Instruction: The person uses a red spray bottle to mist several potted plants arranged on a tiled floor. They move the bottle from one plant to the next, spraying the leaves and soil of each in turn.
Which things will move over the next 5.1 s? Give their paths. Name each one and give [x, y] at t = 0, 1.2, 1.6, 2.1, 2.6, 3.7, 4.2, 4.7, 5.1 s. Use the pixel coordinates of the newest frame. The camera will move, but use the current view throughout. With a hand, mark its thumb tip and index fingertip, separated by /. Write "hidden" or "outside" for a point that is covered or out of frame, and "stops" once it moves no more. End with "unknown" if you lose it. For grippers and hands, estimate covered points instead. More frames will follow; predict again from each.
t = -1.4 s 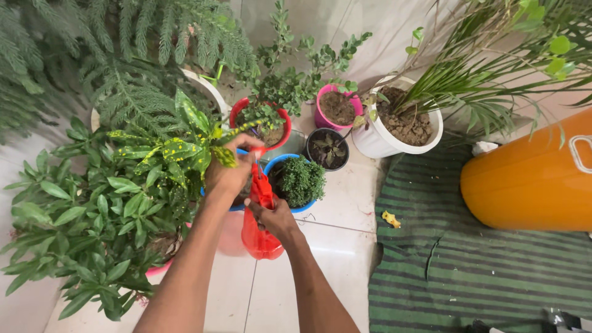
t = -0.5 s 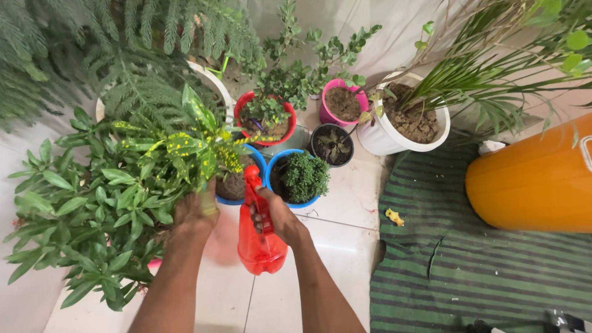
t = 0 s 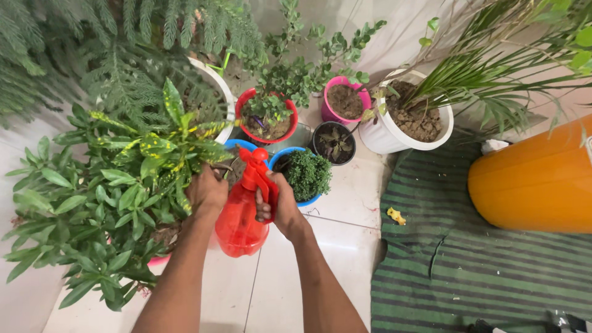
red spray bottle: [243, 211] [272, 208] [298, 198] [310, 204] [284, 207] [250, 210] [253, 238] [237, 252] [233, 250]
left hand: [222, 176]/[211, 168] [248, 183]/[250, 181] [272, 169]/[272, 157] [285, 173]/[282, 151] [262, 177]/[254, 141] [235, 187]/[221, 167] [210, 201]/[197, 188] [180, 201]/[167, 192] [185, 199]/[177, 192]
right hand: [269, 172]/[265, 199] [299, 165]/[284, 184] [352, 169]/[328, 181] [371, 180]/[351, 191] [334, 167]/[318, 190] [281, 163]/[275, 193] [246, 183]/[255, 210] [228, 204]/[234, 220] [219, 200]/[237, 224]

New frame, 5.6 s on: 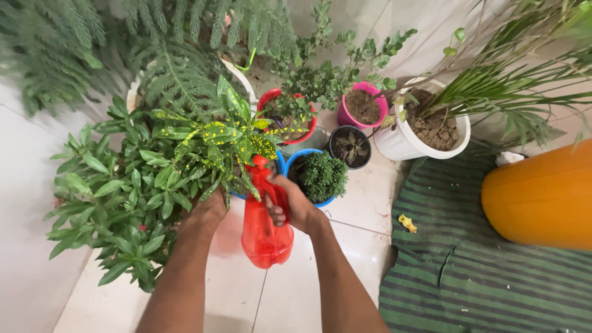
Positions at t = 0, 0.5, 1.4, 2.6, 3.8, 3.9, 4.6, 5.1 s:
red spray bottle: [265, 220] [273, 223] [289, 213] [304, 201] [270, 201] [272, 194] [236, 194] [224, 194]
left hand: [221, 187]/[217, 179] [237, 196]/[237, 191] [245, 198]/[243, 163] [284, 165]/[294, 150] [268, 197]/[261, 203] [275, 196]/[264, 201] [232, 184]/[224, 198] [218, 182]/[212, 196]
right hand: [270, 178]/[274, 204] [287, 177]/[285, 200] [310, 169]/[301, 197] [333, 187]/[311, 226] [279, 189]/[273, 222] [285, 188]/[272, 225] [250, 182]/[229, 214] [237, 179]/[225, 217]

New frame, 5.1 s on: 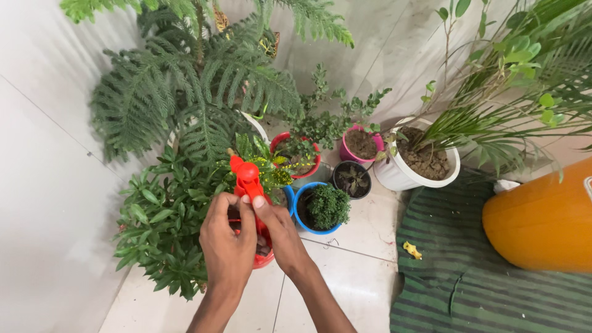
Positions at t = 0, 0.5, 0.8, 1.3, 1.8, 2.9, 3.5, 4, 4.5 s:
red spray bottle: [252, 209] [259, 208] [266, 209] [274, 201] [275, 202] [298, 202] [325, 205] [341, 207] [344, 213]
left hand: [248, 200]/[243, 210] [256, 202]/[251, 210] [259, 200]/[253, 211] [265, 202]/[258, 195] [269, 201]/[258, 177] [303, 220]/[292, 179] [330, 221]/[322, 184] [345, 225]/[338, 187] [345, 224]/[341, 190]
right hand: [261, 198]/[251, 229] [270, 199]/[260, 230] [267, 201]/[262, 230] [272, 197]/[265, 223] [281, 197]/[264, 218] [307, 192]/[295, 218] [337, 195]/[318, 217] [351, 201]/[332, 221] [355, 199]/[334, 221]

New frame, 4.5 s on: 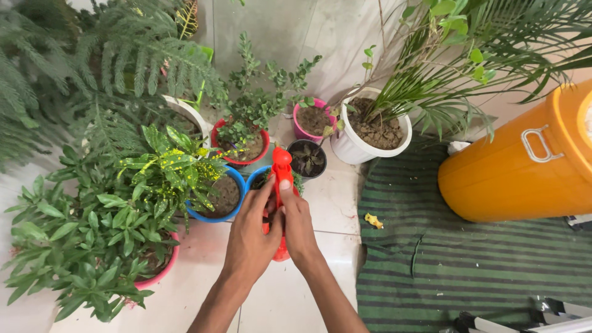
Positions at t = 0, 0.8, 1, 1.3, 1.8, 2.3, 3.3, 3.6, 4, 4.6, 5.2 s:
red spray bottle: [279, 201] [270, 210] [257, 209] [236, 210] [220, 219] [208, 219] [188, 225] [172, 232] [179, 224] [200, 214] [219, 212]
left hand: [280, 212]/[272, 177] [254, 194]/[257, 176] [242, 191]/[229, 164] [200, 191]/[177, 148] [194, 235]/[197, 230] [160, 209]/[124, 156] [151, 252]/[140, 250] [146, 240]/[130, 230] [154, 216]/[131, 172] [171, 210]/[163, 155] [185, 212]/[178, 173]
right hand: [289, 184]/[272, 210] [279, 187]/[264, 214] [269, 188]/[257, 220] [249, 195]/[241, 226] [222, 206]/[221, 238] [190, 223]/[197, 251] [184, 233]/[193, 254] [175, 226]/[188, 254] [196, 210]/[196, 242] [215, 193]/[214, 230] [229, 186]/[224, 221]

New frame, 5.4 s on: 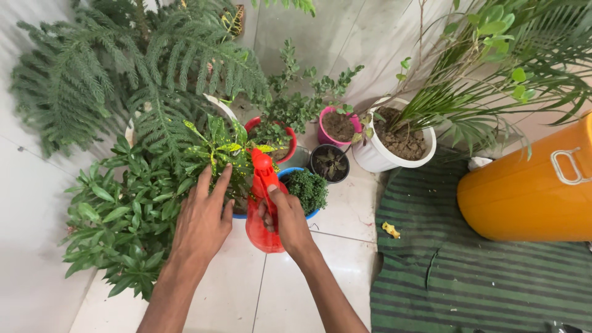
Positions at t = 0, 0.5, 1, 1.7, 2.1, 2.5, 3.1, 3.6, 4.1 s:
left hand: [229, 203]/[226, 166] [233, 213]/[253, 169] [238, 218]/[249, 199] [228, 205]/[234, 182] [231, 210]/[236, 203] [232, 206]/[239, 188] [237, 204]/[240, 168] [243, 206]/[247, 185] [251, 206]/[258, 185]
right hand: [272, 184]/[263, 214] [273, 184]/[260, 212] [276, 185]/[266, 213] [271, 187]/[263, 213] [269, 189]/[261, 216] [269, 189]/[262, 215] [264, 191]/[263, 220] [285, 181]/[271, 207] [283, 183]/[270, 206]

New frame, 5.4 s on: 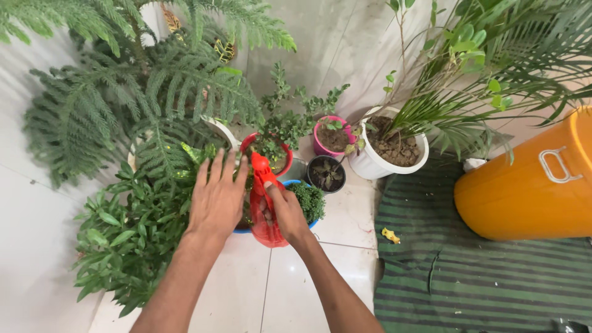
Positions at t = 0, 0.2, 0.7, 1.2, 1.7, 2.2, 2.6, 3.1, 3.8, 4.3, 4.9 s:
red spray bottle: [267, 203] [266, 204] [264, 207] [254, 201] [253, 186] [252, 183] [246, 189] [239, 188] [238, 188] [242, 198] [252, 194]
left hand: [237, 188]/[241, 157] [213, 230]/[218, 200] [221, 219]/[212, 210] [205, 233]/[201, 213] [248, 204]/[249, 169] [229, 157]/[232, 137] [210, 173]/[209, 160] [202, 188]/[202, 179] [200, 200]/[200, 196] [196, 197]/[195, 193] [202, 197]/[204, 190]
right hand: [268, 183]/[264, 208] [266, 186]/[262, 212] [267, 183]/[263, 212] [278, 172]/[263, 200] [265, 158]/[251, 178] [268, 158]/[255, 182] [255, 161]/[245, 191] [244, 165]/[241, 188] [241, 163]/[243, 179] [243, 171]/[251, 197] [252, 172]/[255, 199]

